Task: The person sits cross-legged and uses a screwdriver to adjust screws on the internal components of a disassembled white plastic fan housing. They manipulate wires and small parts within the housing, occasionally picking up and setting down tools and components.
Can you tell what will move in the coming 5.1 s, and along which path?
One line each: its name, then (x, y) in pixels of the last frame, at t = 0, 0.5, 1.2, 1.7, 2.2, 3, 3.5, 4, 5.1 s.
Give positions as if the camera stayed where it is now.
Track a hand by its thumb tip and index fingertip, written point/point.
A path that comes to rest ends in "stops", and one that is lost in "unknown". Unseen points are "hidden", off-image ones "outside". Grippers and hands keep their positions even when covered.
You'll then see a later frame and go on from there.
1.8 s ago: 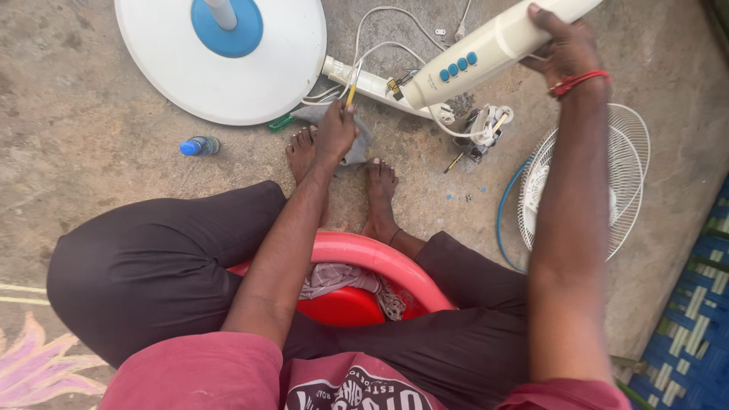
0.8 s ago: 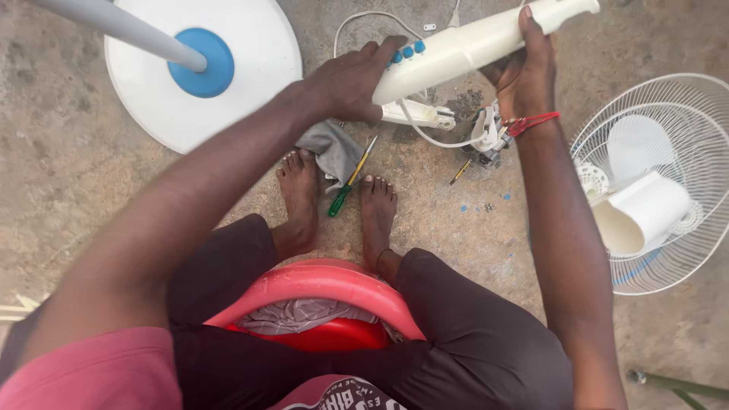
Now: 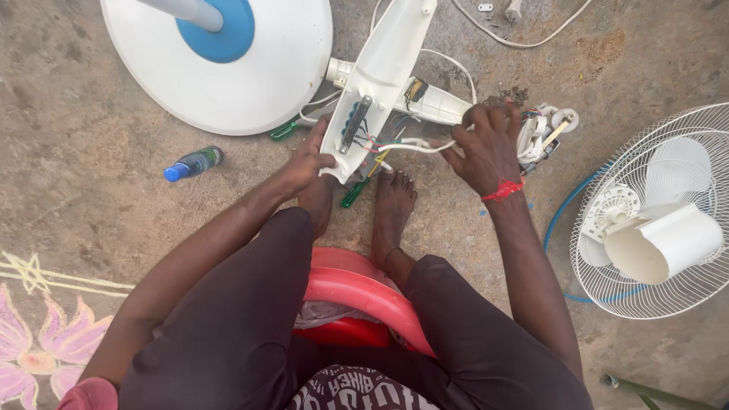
white housing half with blue buttons: (379, 80) (381, 85) (384, 75) (400, 52) (410, 112) (402, 122) (376, 115) (376, 111) (485, 151)
plain white ribbed housing half: (416, 99) (416, 99) (416, 99) (416, 99) (416, 99) (416, 99) (428, 101) (436, 79) (436, 79)
grey cloth: (364, 150) (364, 150) (364, 150) (364, 150) (364, 150) (364, 150) (364, 150) (364, 150) (343, 155)
yellow and black capacitor: (416, 90) (416, 90) (438, 78) (490, 73) hidden hidden hidden hidden hidden
left hand: (333, 164)/(339, 114) (338, 171)/(341, 125) (343, 153)/(346, 105) (369, 104)/(379, 54) (338, 180)/(353, 140) (348, 195)/(364, 167) (333, 191)/(349, 155) (334, 187)/(349, 151) (330, 141)/(332, 132)
right hand: (434, 149)/(457, 141) (442, 149)/(447, 147) (437, 92)/(449, 65) (505, 84)/(518, 58) (411, 150)/(418, 129) (399, 162)/(405, 135) (440, 130)/(443, 126) (424, 132)/(440, 114) (440, 191)/(439, 173)

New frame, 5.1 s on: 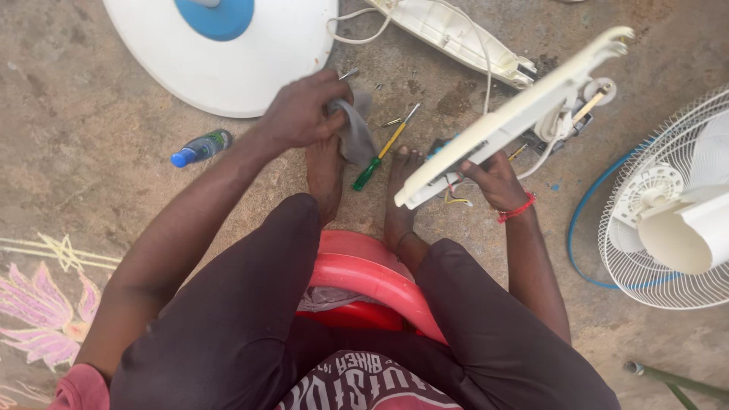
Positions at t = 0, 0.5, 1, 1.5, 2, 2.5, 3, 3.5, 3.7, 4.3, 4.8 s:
white housing half with blue buttons: (513, 117) (522, 120) (533, 113) (484, 113) (379, 92) (372, 82) (375, 84) (373, 81) (376, 77) (379, 81) (376, 85)
plain white ribbed housing half: (456, 34) (456, 34) (456, 34) (456, 34) (456, 34) (435, 44) (439, 78) stops
grey cloth: (354, 128) (297, 71) (274, 103) stops
left hand: (339, 114)/(341, 104) (275, 75)/(278, 54) (346, 118)/(356, 98) (393, 138)/(390, 113) (389, 154)/(396, 136) (385, 147)/(390, 129) (384, 145)/(384, 120) (382, 141)/(385, 124) stops
right hand: (461, 164)/(460, 143) (464, 168)/(460, 147) (469, 163)/(466, 142) (433, 161)/(438, 142) (421, 123)/(414, 114) (461, 88)/(457, 75) outside outside outside outside outside

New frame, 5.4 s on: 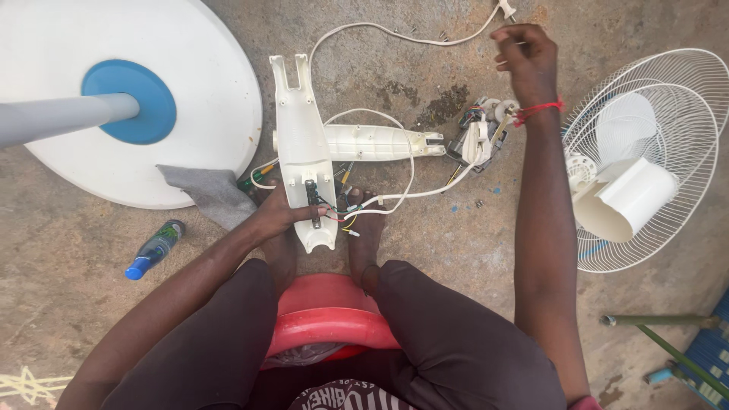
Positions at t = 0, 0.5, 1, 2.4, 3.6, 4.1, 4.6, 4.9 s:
white housing half with blue buttons: (304, 154) (307, 154) (315, 156) (309, 155) (315, 150) (339, 102) (362, 140) (358, 163)
small white two-hole clamp plate: hidden hidden (416, 28) hidden (434, 23) hidden hidden hidden
left hand: (323, 212)/(324, 190) (325, 214)/(326, 196) (330, 211)/(323, 178) (322, 210)/(314, 176) (325, 203)/(310, 162) (345, 146)/(322, 90) (343, 161)/(340, 122) (342, 166)/(338, 135)
right hand: (501, 40)/(499, 36) (411, 25)/(412, 18) (404, 37)/(407, 29) outside/(508, 3) (411, 28)/(422, 23) (450, 110)/(450, 104) (392, 196)/(388, 192) (409, 177)/(407, 171)

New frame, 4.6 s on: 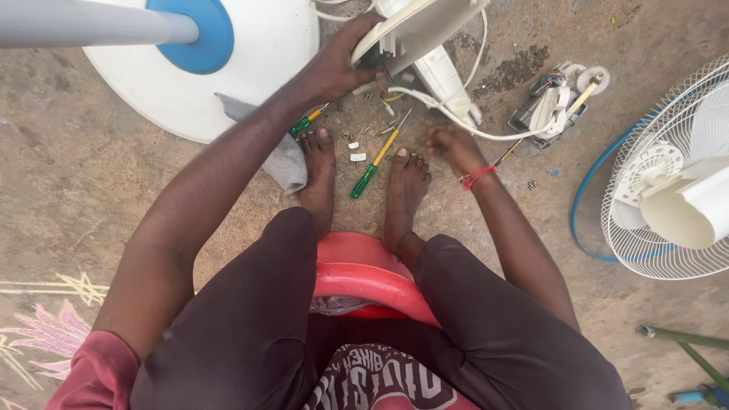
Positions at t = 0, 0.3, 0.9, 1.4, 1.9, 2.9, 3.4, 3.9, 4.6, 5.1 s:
white housing half with blue buttons: (416, 28) (407, 58) (400, 97) (379, 103) (373, 111) (373, 111) (373, 111) (373, 111) (381, 95) (386, 94)
small white two-hole clamp plate: hidden hidden (438, 165) (430, 167) (426, 171) (431, 164) (438, 156) (453, 166) hidden hidden
left hand: (387, 76)/(390, 27) (385, 81)/(386, 43) (369, 127)/(375, 89) (377, 106)/(361, 58) (345, 163)/(344, 157) (348, 178)/(346, 171) (376, 177)/(373, 170) (379, 173)/(383, 158) (347, 124)/(346, 108) (360, 117)/(366, 101)
right hand: (431, 137)/(426, 134) (452, 119)/(451, 113) (458, 160)/(435, 151) (447, 166)/(426, 153) (440, 168)/(420, 158) (450, 164)/(426, 150) (442, 163)/(437, 143) (454, 164)/(451, 152) (422, 154)/(426, 143) (433, 138)/(446, 108)

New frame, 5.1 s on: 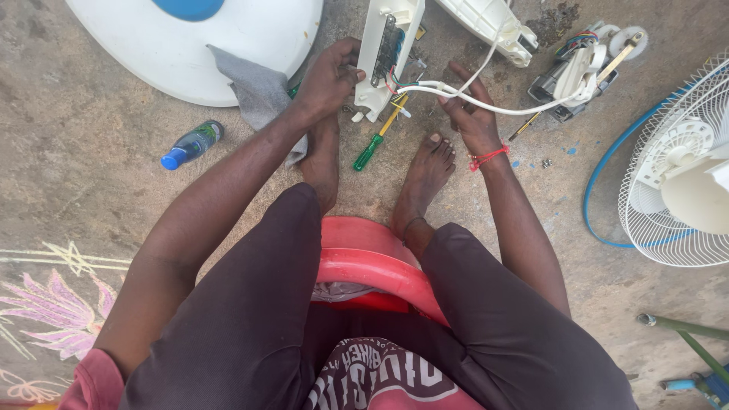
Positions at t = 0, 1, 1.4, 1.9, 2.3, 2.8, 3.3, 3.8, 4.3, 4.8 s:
white housing half with blue buttons: (391, 40) (372, 22) (362, 22) (393, 25) (385, 49) (415, 39) (430, 12) (436, 20) stops
yellow and black capacitor: hidden (412, 27) (456, 20) (450, 54) (442, 59) stops
left hand: (362, 73)/(369, 54) (338, 14)/outside (322, 11)/outside (325, 34)/(335, 14) (311, 87)/(318, 66) (346, 40)/(346, 27) (355, 26)/outside (379, 84)/(402, 109) (365, 80)/(378, 89) (356, 74)/(373, 78)
right hand: (442, 98)/(458, 65) (413, 68)/(434, 29) (450, 30)/(466, 20) (451, 64)/(462, 48) (485, 20)/(475, 3) (485, 42)/(488, 19) (488, 96)/(481, 81) (410, 138)/(405, 93) outside outside

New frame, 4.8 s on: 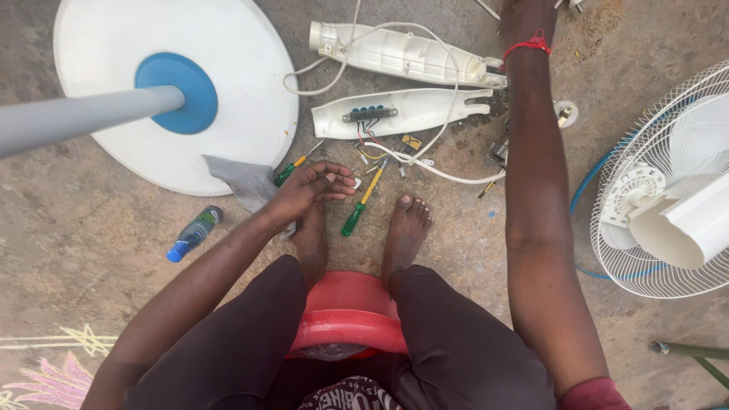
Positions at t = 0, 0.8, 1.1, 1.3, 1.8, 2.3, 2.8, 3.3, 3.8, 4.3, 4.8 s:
left hand: (332, 172)/(348, 172) (338, 152)/(354, 137) (343, 158)/(348, 141) (349, 164)/(349, 156) (365, 194)/(367, 177) (372, 206)/(375, 177) (368, 236)/(372, 214) (361, 228)/(370, 220) (329, 199)/(335, 194) (345, 204)/(346, 205) (351, 220)/(352, 215)
right hand: (509, 7)/(515, 5) (515, 22)/(520, 14) (485, 48)/(486, 46) (423, 152)/(418, 144) (388, 206)/(388, 194) (387, 220)/(387, 210) (380, 246)/(379, 241) (402, 219)/(405, 212) (430, 181)/(430, 172) (401, 226)/(398, 222) (376, 244)/(376, 234)

